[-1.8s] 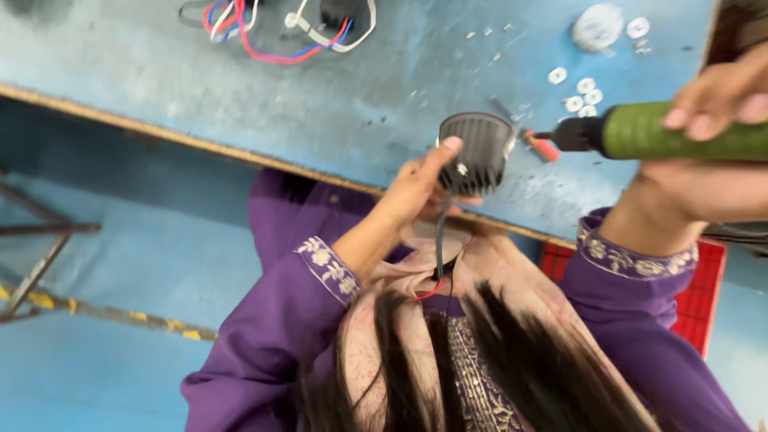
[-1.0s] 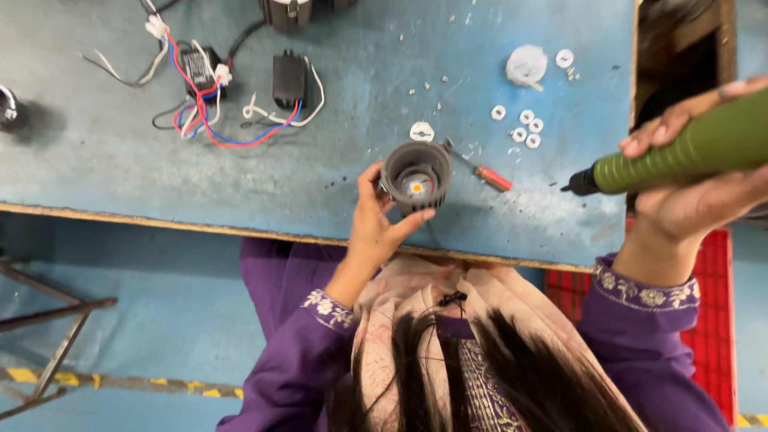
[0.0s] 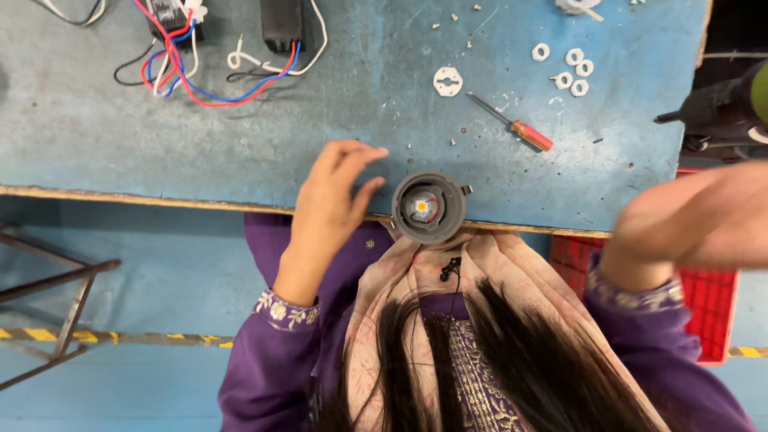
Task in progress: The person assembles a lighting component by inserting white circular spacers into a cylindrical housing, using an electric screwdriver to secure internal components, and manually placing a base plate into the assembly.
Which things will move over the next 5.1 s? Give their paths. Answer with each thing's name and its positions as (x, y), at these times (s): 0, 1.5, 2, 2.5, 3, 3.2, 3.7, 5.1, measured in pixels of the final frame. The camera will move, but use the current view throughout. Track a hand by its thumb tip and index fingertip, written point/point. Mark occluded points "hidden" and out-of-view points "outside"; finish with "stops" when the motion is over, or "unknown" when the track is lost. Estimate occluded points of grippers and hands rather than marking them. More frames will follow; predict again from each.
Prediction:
white slotted round plate: (448, 82) (432, 194) (428, 197) stops
left hand: (383, 182)/(381, 150) (427, 200)/(429, 177) (424, 212)/(429, 196) (403, 248)/(407, 207) (409, 246)/(413, 212) (414, 242)/(417, 209) (418, 255)/(416, 213) (406, 223)/(412, 208)

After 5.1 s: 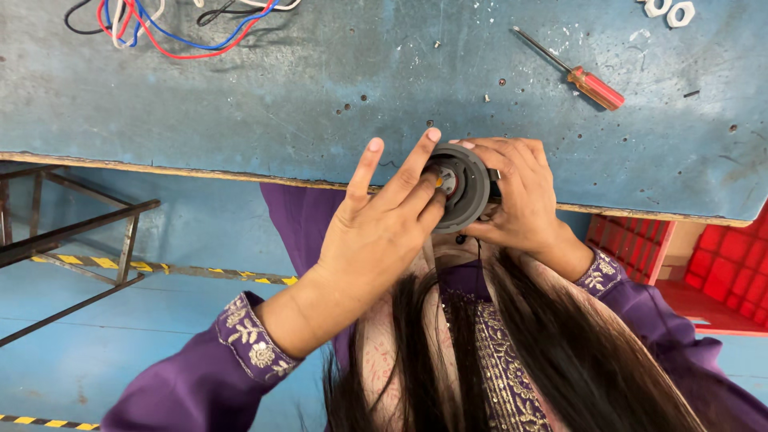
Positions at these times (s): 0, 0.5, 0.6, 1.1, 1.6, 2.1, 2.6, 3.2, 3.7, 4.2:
white slotted round plate: (443, 181) (446, 183) (444, 182) (433, 175) (423, 168) (423, 173) (436, 176) (438, 183) stops
left hand: (419, 212)/(427, 193) (435, 206)/(435, 197) (437, 200)/(434, 199) (434, 191)/(439, 188) (403, 168)/(406, 169) (405, 175)/(404, 175) (423, 188)/(412, 189) (430, 193)/(429, 186) (429, 226)/(413, 207) (438, 253)/(415, 197)

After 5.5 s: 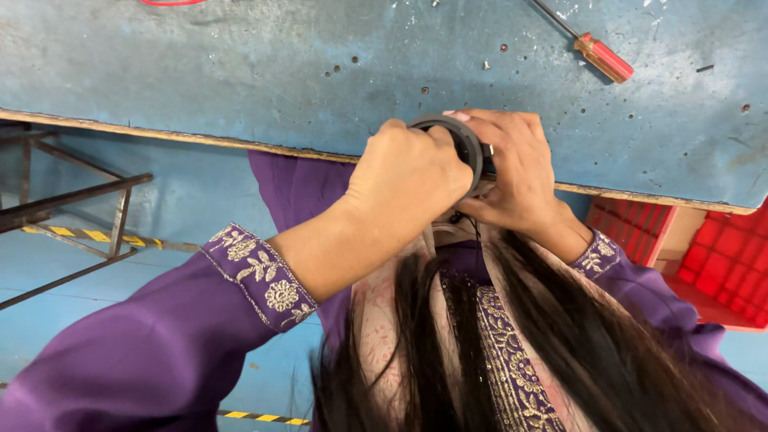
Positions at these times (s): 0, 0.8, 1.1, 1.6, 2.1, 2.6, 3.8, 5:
left hand: (432, 173)/(429, 163) (419, 165)/(417, 161) (425, 172)/(422, 165) (415, 200)/(417, 164) (427, 211)/(424, 166) (413, 179)/(419, 143) (412, 178)/(415, 154) (415, 183)/(414, 177)
right hand: (444, 188)/(464, 121) (445, 188)/(458, 117) (443, 190)/(460, 119) (443, 187)/(464, 118) (466, 206)/(479, 166) (465, 200)/(452, 157) (461, 196)/(471, 164) (471, 211)/(462, 161)

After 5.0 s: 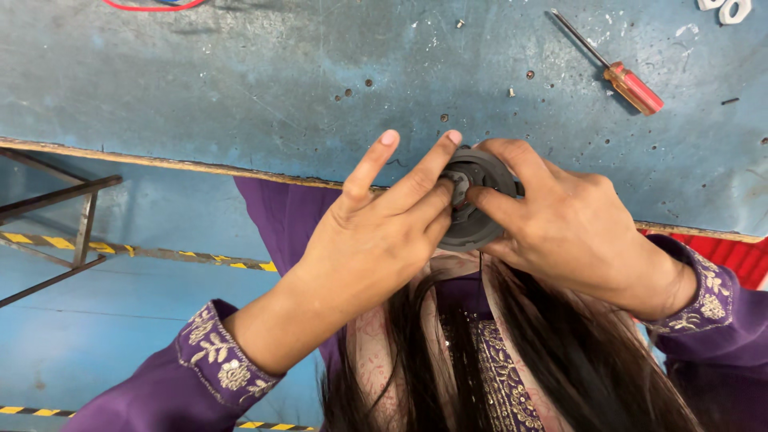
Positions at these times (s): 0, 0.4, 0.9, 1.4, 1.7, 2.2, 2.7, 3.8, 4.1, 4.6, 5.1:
left hand: (429, 222)/(427, 212) (429, 227)/(431, 209) (424, 213)/(426, 201) (420, 212)/(433, 179) (418, 219)/(428, 188) (432, 222)/(428, 201) (430, 231)/(427, 205) (428, 234)/(432, 191) (427, 225)/(429, 202) (433, 224)/(427, 219) (426, 220)/(428, 215)
right hand: (485, 246)/(478, 194) (474, 239)/(479, 189) (474, 229)/(476, 179) (471, 228)/(471, 191) (476, 231)/(472, 189) (482, 234)/(473, 196) (481, 228)/(472, 196) (481, 242)/(471, 192) (481, 234)/(469, 188) (477, 239)/(464, 190) (550, 173)/(579, 119)

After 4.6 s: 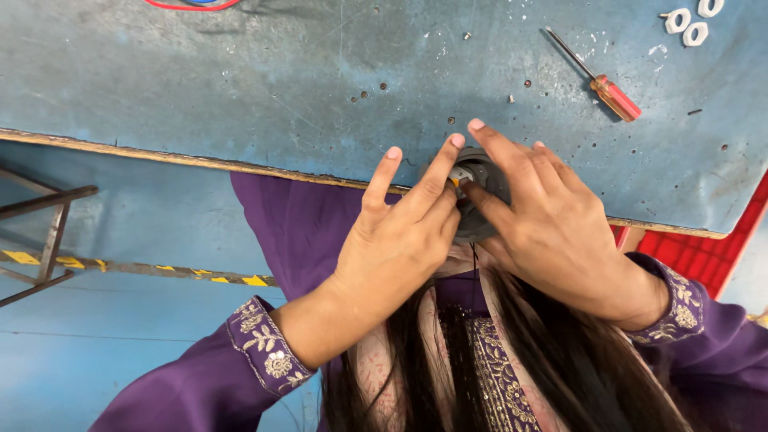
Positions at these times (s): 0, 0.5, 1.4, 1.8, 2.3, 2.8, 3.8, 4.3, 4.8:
small red-handled screwdriver: (599, 83) (599, 83) (625, 123) (624, 233) (516, 203) (519, 197) (568, 124) (537, 133) (537, 133)
left hand: (439, 215)/(432, 210) (432, 210)/(433, 207) (431, 226)/(434, 205) (431, 227)/(437, 201) (430, 222)/(433, 196) (431, 223)/(436, 194) (423, 230)/(437, 201) (419, 236)/(433, 211) (418, 226)/(422, 214)
right hand: (479, 229)/(469, 182) (547, 167)/(575, 118) (654, 138)/(671, 124) (636, 258)/(674, 239) (541, 236)/(573, 212) (546, 208)/(560, 192) (567, 139)/(602, 135) (483, 246)/(478, 194) (493, 244)/(473, 192)

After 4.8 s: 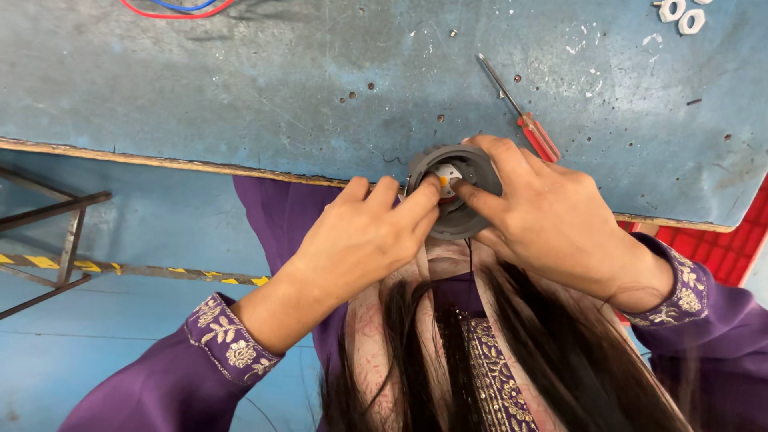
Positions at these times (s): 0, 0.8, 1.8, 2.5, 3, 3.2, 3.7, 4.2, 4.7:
small red-handled screwdriver: (526, 121) (526, 121) (526, 121) (526, 121) (610, 145) (643, 194) (494, 203) (495, 204) (484, 202)
left hand: (407, 221)/(411, 209) (416, 231)/(418, 204) (417, 231)/(420, 213) (418, 231)/(424, 206) (416, 233)/(426, 203) (416, 237)/(430, 203) (416, 233)/(427, 206) stops
right hand: (484, 238)/(462, 185) (481, 231)/(457, 181) (491, 226)/(477, 195) (535, 163)/(566, 115) (639, 160)/(649, 142) (710, 214)/(710, 175) (511, 210)/(537, 203) (526, 218)/(555, 204) (512, 214)/(545, 201)

